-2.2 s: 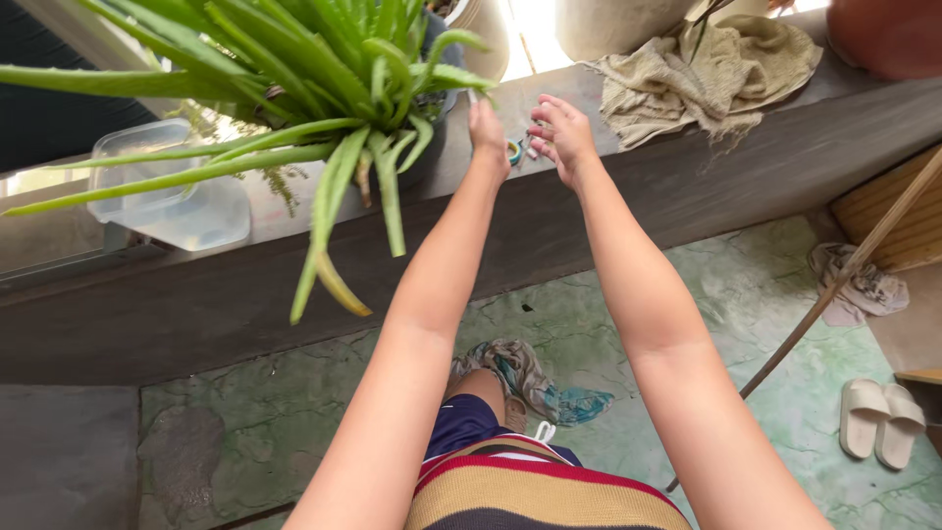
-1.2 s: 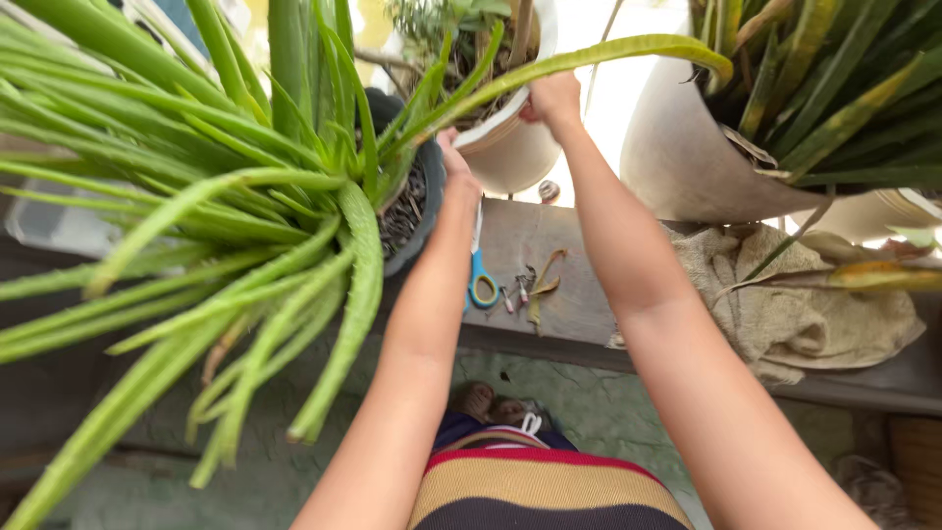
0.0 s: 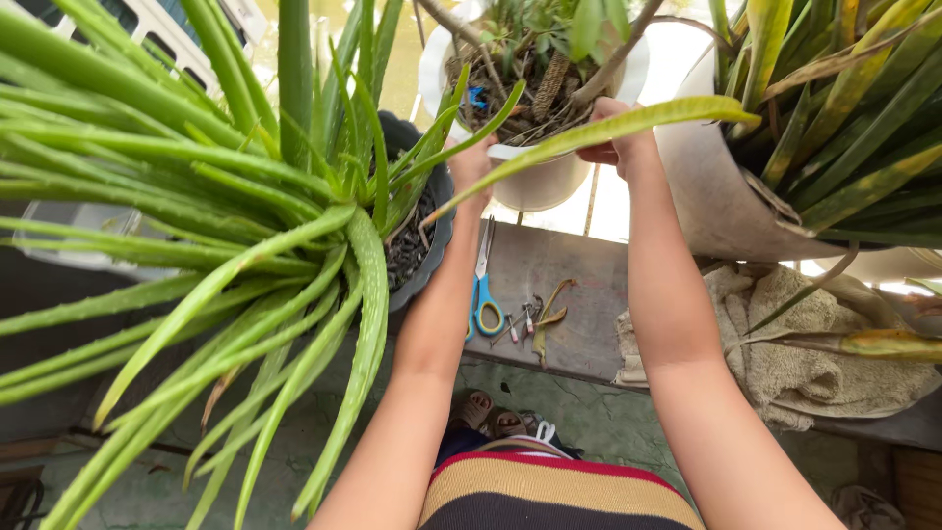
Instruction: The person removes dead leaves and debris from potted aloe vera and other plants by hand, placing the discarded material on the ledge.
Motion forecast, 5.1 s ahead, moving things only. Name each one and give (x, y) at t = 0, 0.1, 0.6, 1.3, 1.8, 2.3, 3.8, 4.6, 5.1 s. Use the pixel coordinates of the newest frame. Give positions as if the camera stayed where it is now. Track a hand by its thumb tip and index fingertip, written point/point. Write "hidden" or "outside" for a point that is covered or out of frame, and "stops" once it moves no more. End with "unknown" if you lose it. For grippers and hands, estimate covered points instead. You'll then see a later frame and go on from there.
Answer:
white pot with leafy plant: (533, 103) (528, 98) (478, 87) (470, 74) (471, 75) (471, 75) hidden hidden hidden
aloe vera in dark pot: (365, 213) (365, 213) (365, 213) (365, 213) (365, 213) (365, 213) (308, 212) (325, 208) (337, 229)
left hand: (490, 133)/(467, 127) (478, 130)/(462, 133) (452, 147)/(452, 149) (473, 134)/(469, 134) (493, 157)/(467, 143) (386, 294)/(407, 294) (269, 200)/(310, 193) (308, 185)/(332, 195) (313, 236)/(324, 222)
right hand: (601, 103)/(594, 112) (594, 105)/(594, 119) (564, 97)/(562, 94) (543, 34)/(552, 36) (541, 68)/(565, 40) (457, 254)/(473, 217) (216, 247)/(296, 251) (274, 223)/(293, 221) (331, 253)/(323, 251)

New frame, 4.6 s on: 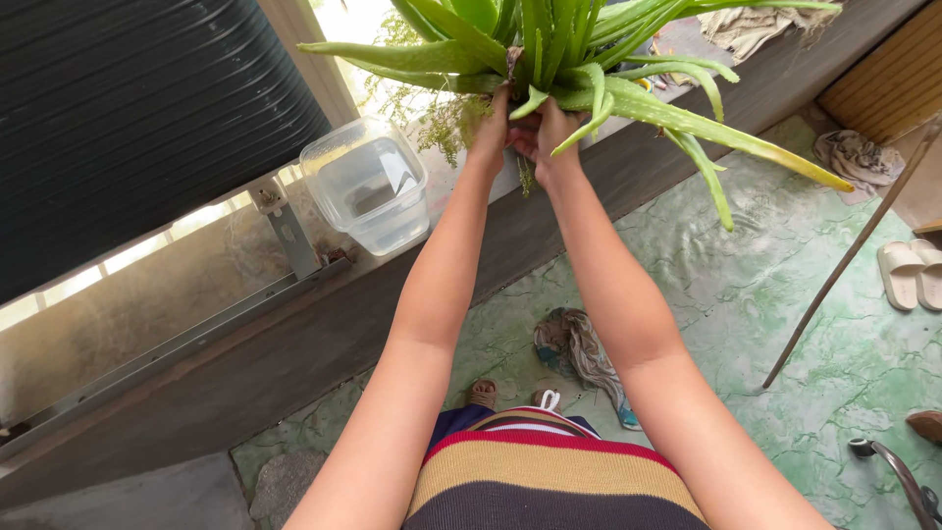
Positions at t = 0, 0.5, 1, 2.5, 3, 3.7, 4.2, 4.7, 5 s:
aloe vera in dark pot: (536, 85) (542, 106) (545, 117) (533, 88) stops
dried brown aloe leaf: (514, 62) (514, 62) (514, 62) (589, 116) (591, 94) (642, 158) (698, 88) (735, 42) (723, 47)
left hand: (504, 85)/(514, 91) (526, 128)/(517, 121) (536, 140)/(522, 123) (529, 129)/(532, 120) (538, 93)/(545, 79) (591, 162)/(595, 159) (700, 95)/(694, 97) (642, 93)/(633, 91) (633, 99)/(623, 94)
right hand: (541, 94)/(533, 100) (565, 112)/(554, 119) (569, 110)/(559, 118) (555, 107)/(548, 101) (562, 90)/(562, 83) (611, 176)/(610, 164) (732, 89)/(734, 87) (675, 77)/(673, 68) (666, 85)/(667, 68)

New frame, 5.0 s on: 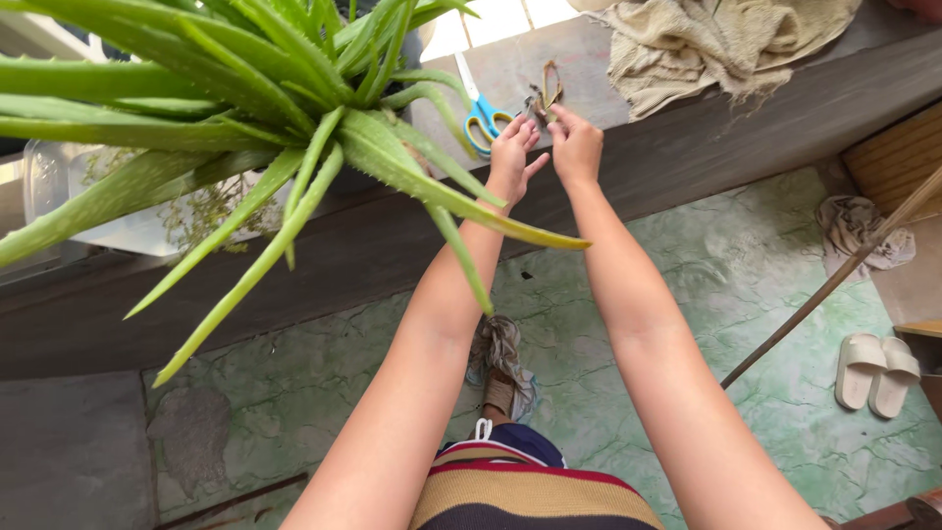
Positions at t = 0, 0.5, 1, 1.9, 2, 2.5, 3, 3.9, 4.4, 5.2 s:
left hand: (527, 127)/(526, 116) (387, 185)/(393, 176) (191, 143)/(116, 101) (257, 137)/(192, 74) (280, 130)/(237, 66) (293, 134)/(259, 70) (284, 142)/(267, 90) (286, 169)/(271, 116) stops
right hand: (551, 123)/(555, 103) (381, 204)/(379, 193) (247, 142)/(239, 93) (291, 83)/(291, 80) (288, 82)/(300, 81) (298, 87)/(292, 77) (288, 88)/(291, 85) (275, 91)/(276, 85) (303, 101)/(292, 95) (303, 94)/(303, 85)

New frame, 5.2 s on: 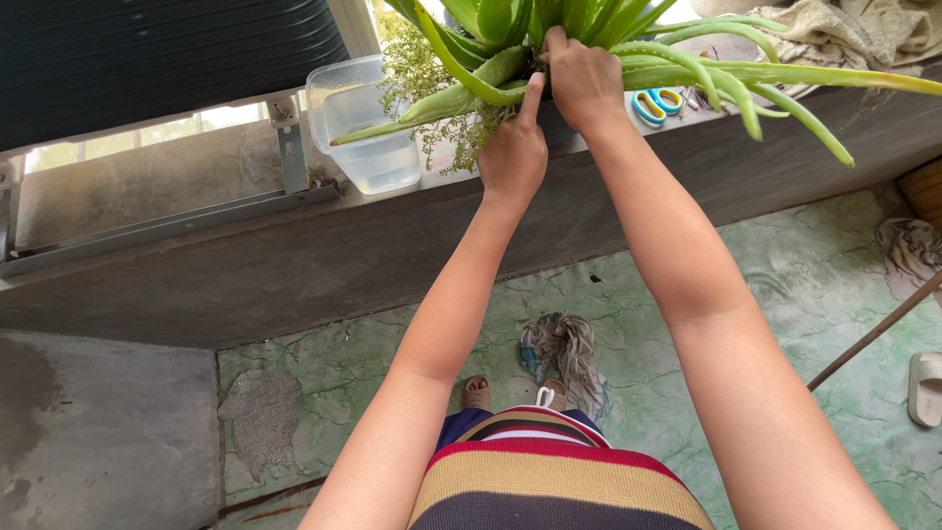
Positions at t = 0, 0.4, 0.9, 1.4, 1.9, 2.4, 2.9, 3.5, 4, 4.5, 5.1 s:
left hand: (529, 123)/(534, 73) (528, 120)/(534, 69) (526, 129)/(530, 77) (526, 130)/(524, 81) (523, 130)/(524, 81) (519, 125)/(516, 74) (515, 130)/(506, 83) (513, 128)/(504, 76) (509, 131)/(504, 81) (520, 119)/(509, 85) (528, 136)/(527, 80)
right hand: (554, 59)/(559, 50) (551, 51)/(559, 49) (553, 70)/(544, 52) (541, 64)/(547, 70) (537, 57)/(550, 67) (537, 59)/(548, 63) (532, 60)/(542, 66) (529, 63)/(539, 67) (530, 64)/(538, 70) (523, 72)/(526, 55) (582, 150)/(582, 136)

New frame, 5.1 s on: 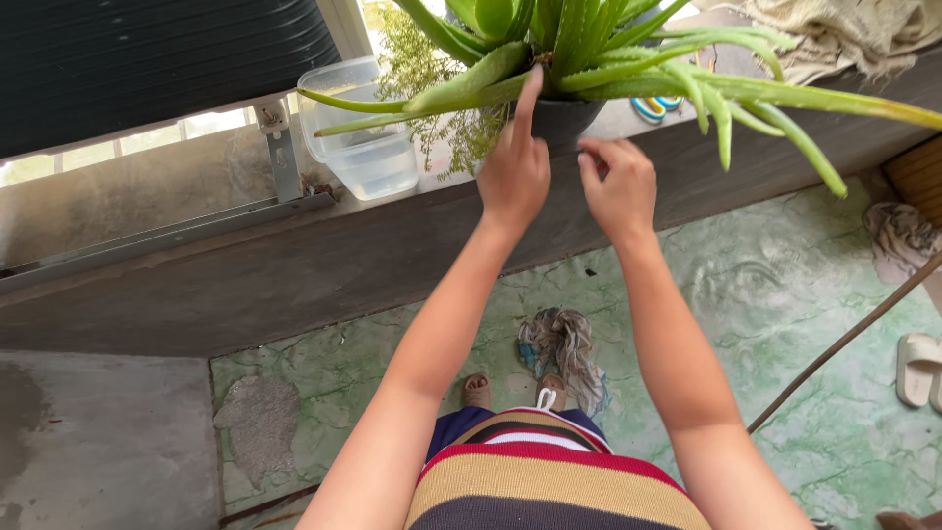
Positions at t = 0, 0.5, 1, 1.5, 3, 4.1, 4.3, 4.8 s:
left hand: (529, 142)/(530, 86) (521, 147)/(484, 110) (531, 142)/(506, 97) (550, 142)/(520, 92) (599, 141)/(603, 72) (598, 149)/(588, 127) (582, 151)/(579, 101) (527, 118)/(518, 85)
right hand: (585, 155)/(584, 141) (542, 114)/(541, 102) (542, 106)/(549, 81) (576, 117)/(583, 112) (631, 125)/(606, 63) (534, 69)/(544, 76) stops

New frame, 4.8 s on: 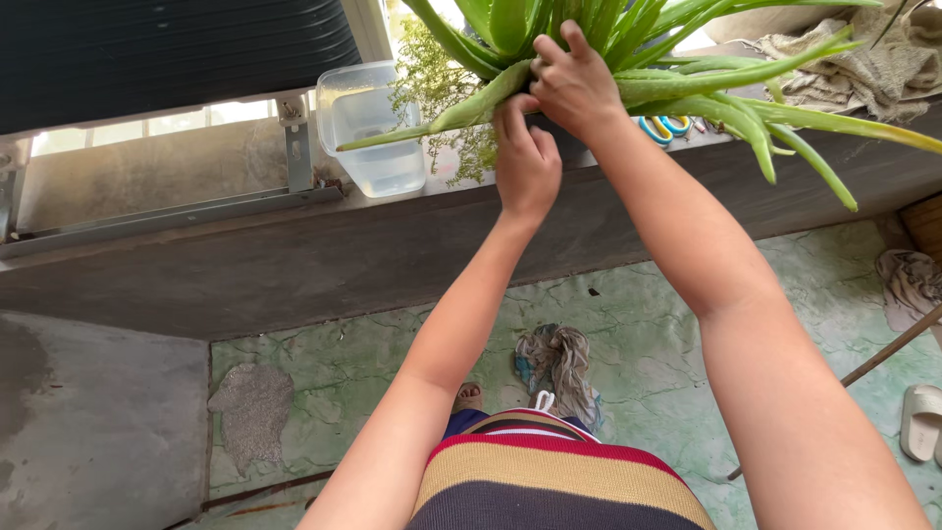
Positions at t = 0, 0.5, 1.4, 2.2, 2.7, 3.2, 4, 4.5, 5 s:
left hand: (537, 131)/(530, 98) (542, 110)/(530, 71) (537, 109)/(521, 66) (544, 100)/(520, 60) (542, 102)/(516, 63) (548, 100)/(513, 67) (546, 101)/(513, 71) (543, 113)/(520, 74) (556, 164)/(583, 157)
right hand: (548, 85)/(555, 90) (544, 81)/(553, 84) (548, 78)/(557, 73) (542, 72)/(547, 75) (534, 67)/(544, 72) (538, 65)/(538, 73) (542, 71)/(542, 73) (546, 76)/(551, 70) (579, 176)/(574, 177)

